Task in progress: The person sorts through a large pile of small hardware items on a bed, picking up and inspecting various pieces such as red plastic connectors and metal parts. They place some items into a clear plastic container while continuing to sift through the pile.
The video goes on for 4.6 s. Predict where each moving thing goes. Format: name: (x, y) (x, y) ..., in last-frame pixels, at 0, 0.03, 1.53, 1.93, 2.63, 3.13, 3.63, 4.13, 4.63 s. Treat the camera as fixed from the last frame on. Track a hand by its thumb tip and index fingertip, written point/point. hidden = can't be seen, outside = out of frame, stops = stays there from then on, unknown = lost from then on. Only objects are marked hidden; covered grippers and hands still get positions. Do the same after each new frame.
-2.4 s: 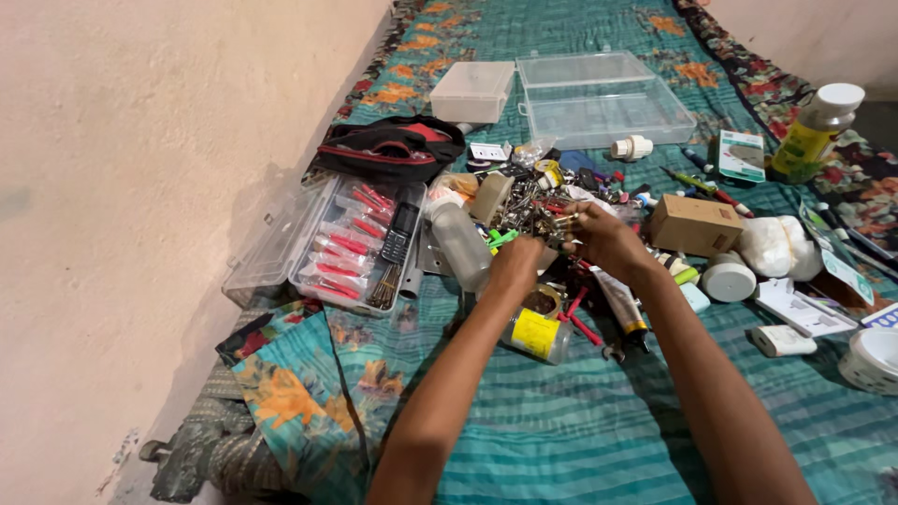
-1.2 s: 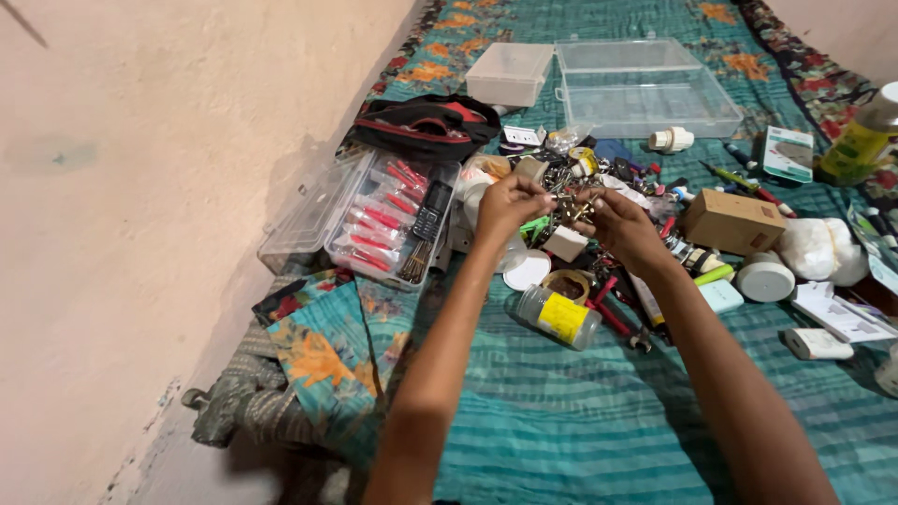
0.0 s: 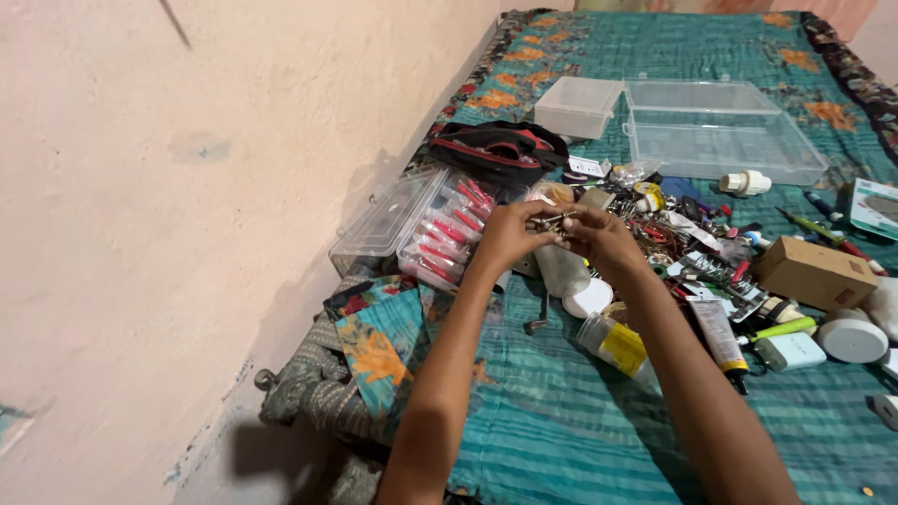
bunch of metal screws: (550, 222) (549, 223) (486, 246) (509, 238) (507, 237) (471, 268) (463, 260) (468, 266) (473, 272)
clear bottle with white cap: (560, 267) (560, 267) (560, 267) (560, 267) (560, 267) (560, 267) (560, 267) (560, 267) (547, 231)
left hand: (553, 235)/(557, 213) (552, 237)/(556, 212) (460, 248)/(476, 229) (482, 281)/(478, 251) (466, 249)/(467, 238) (458, 241)/(461, 240) (455, 278)/(464, 235) (465, 250)/(466, 229) (593, 284)/(590, 248)
right hand: (569, 221)/(559, 211) (569, 220)/(559, 211) (490, 244)/(488, 241) (516, 227)/(510, 224) (514, 230)/(505, 222) (478, 262)/(480, 256) (469, 266)/(460, 252) (477, 266)/(475, 254) (627, 285)/(622, 271)

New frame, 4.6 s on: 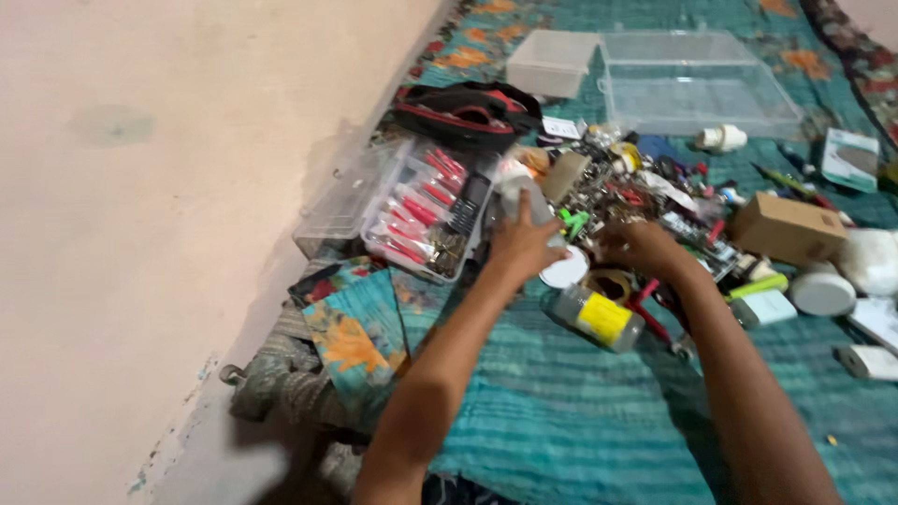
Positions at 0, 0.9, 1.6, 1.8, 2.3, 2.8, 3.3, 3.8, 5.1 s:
bunch of red plastic wall plugs: hidden (569, 274) (569, 274) (569, 274) (613, 192) (589, 169) (611, 187) (608, 184) (633, 179)
white round lid: (564, 267) (655, 231) (672, 213) (677, 208) stops
white square plate: (607, 249) (607, 249) (601, 192) stops
left hand: (569, 260)/(565, 222) (573, 246)/(585, 232) (590, 217)/(588, 201) (584, 206)/(586, 193) (610, 210)/(606, 198) (587, 185)/(584, 176) (602, 203)/(598, 194) (597, 197)/(596, 185) (621, 194)/(619, 185)
right hand: (604, 258)/(598, 243) (663, 218)/(668, 214) (623, 217)/(615, 207) (588, 267)/(580, 256) (619, 195)/(615, 195) (581, 275)/(571, 263) (618, 191)/(614, 189) (612, 196)/(613, 179) (634, 185)/(626, 177)

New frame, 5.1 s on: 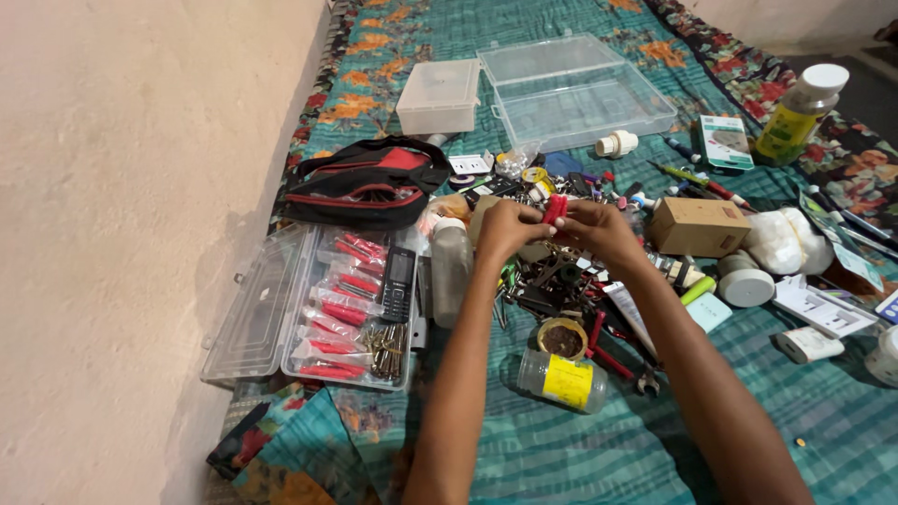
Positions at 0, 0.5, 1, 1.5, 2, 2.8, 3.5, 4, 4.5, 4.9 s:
bunch of red plastic wall plugs: (556, 209) (563, 202) (560, 209) (565, 220) (585, 220) (601, 229) (607, 235) (593, 226) (598, 222) (598, 237)
left hand: (551, 231)/(545, 220) (567, 219)/(563, 213) (567, 232)/(566, 225) (572, 235)/(566, 244) (591, 236)/(590, 242) (607, 242)/(601, 251) (612, 254)/(615, 245) (602, 238)/(602, 239) (604, 235)/(606, 219) (600, 256)/(604, 232)
right hand: (561, 220)/(550, 212) (567, 213)/(552, 202) (575, 214)/(551, 201) (611, 318)/(588, 306) (640, 228)/(626, 222) (601, 360)/(601, 343) (626, 241)/(625, 236) (638, 263)/(644, 240) (641, 235)/(643, 227) (618, 239)/(619, 237)

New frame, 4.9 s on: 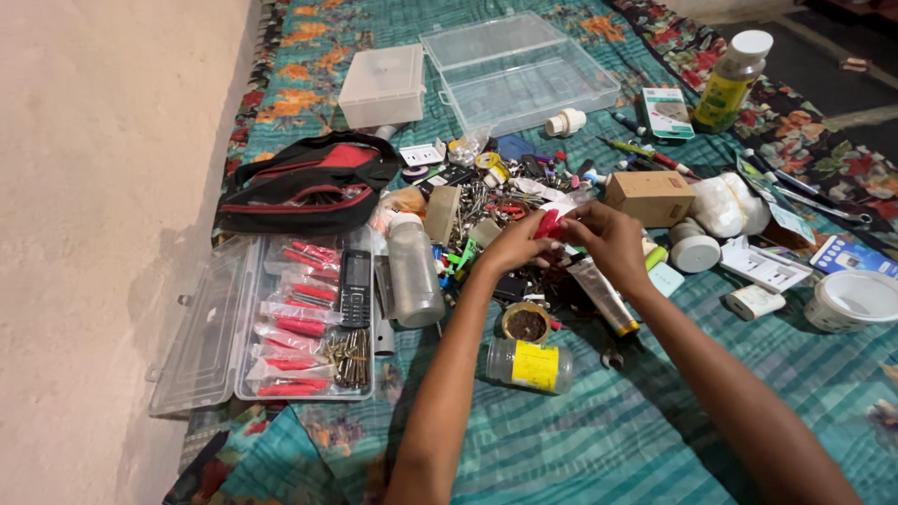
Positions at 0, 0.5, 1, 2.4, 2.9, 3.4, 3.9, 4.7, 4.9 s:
bunch of red plastic wall plugs: (549, 224) (512, 206) (507, 204) (509, 196) (505, 197) (527, 206) (496, 197) stops
left hand: (555, 242)/(557, 218) (521, 217)/(522, 213) (522, 215)/(526, 213) (520, 201)/(524, 198) (517, 207)/(522, 202) (539, 216)/(544, 216) (506, 207)/(507, 201) stops
right hand: (569, 225)/(569, 223) (553, 254)/(556, 254) (571, 224)/(570, 223) (553, 247)/(555, 243) (558, 264)/(560, 257) (554, 207)/(552, 204) (563, 221)/(563, 222) (517, 223)/(513, 213) (527, 209)/(528, 201)

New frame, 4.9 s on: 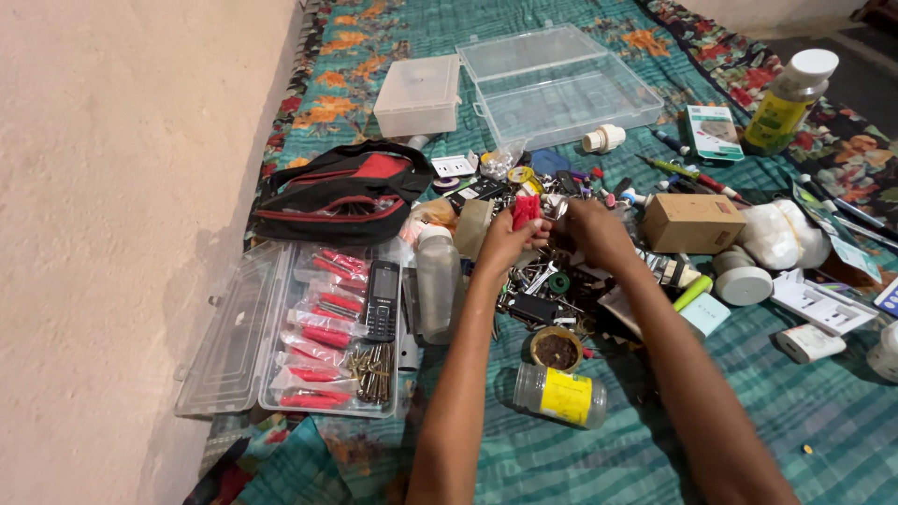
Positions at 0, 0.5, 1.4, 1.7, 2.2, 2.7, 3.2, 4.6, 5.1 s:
bunch of red plastic wall plugs: (526, 212) (534, 209) (526, 203) (529, 201) (539, 199) (526, 199) (538, 207) (529, 201) (516, 197)
white round lid: (613, 243) (613, 243) (611, 249) (590, 268) stops
left hand: (538, 221)/(540, 212) (548, 217)/(549, 211) (545, 212)/(537, 195) (546, 209)/(542, 202) (553, 209)/(554, 211) (542, 205)/(546, 200) (552, 219)/(552, 217) (548, 211)/(548, 208) (532, 204)/(529, 194)
right hand: (565, 225)/(568, 216) (601, 206)/(590, 202) (619, 230)/(614, 224) (579, 226)/(572, 210) (569, 216)/(570, 215) (585, 253)/(604, 253) (601, 247)/(605, 240) (561, 219)/(559, 219) (536, 215)/(538, 207)

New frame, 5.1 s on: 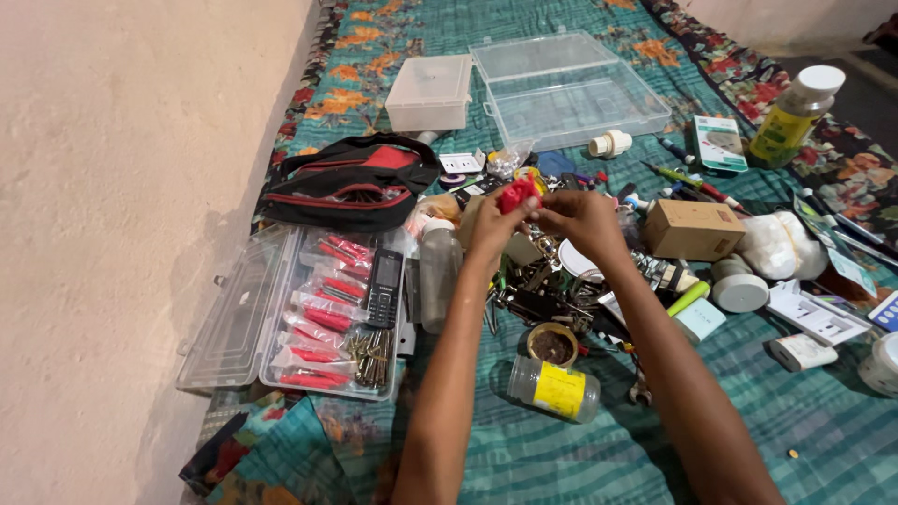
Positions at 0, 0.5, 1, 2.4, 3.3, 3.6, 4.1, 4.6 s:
bunch of red plastic wall plugs: (518, 194) (481, 188) (482, 191) (484, 191) (532, 212) (523, 212) (457, 197) (452, 193)
white square plate: (523, 248) (566, 259) hidden hidden hidden hidden hidden hidden
beige rectangular case: (471, 217) (471, 217) (471, 217) (471, 217) (471, 217) (474, 226) (479, 240) (564, 213)
left hand: (533, 202)/(530, 192) (496, 192)/(501, 189) (494, 193)/(497, 190) (497, 198)/(501, 195) (543, 224)/(544, 216) (534, 230)/(536, 220) (470, 204)/(472, 206) (465, 203)/(466, 204)
right hand: (536, 212)/(539, 205) (569, 246)/(559, 243) (490, 291)/(481, 264) (505, 268)/(511, 255) (568, 223)/(566, 209) (540, 222)/(543, 211) (482, 262)/(470, 216) (580, 196)/(583, 179)

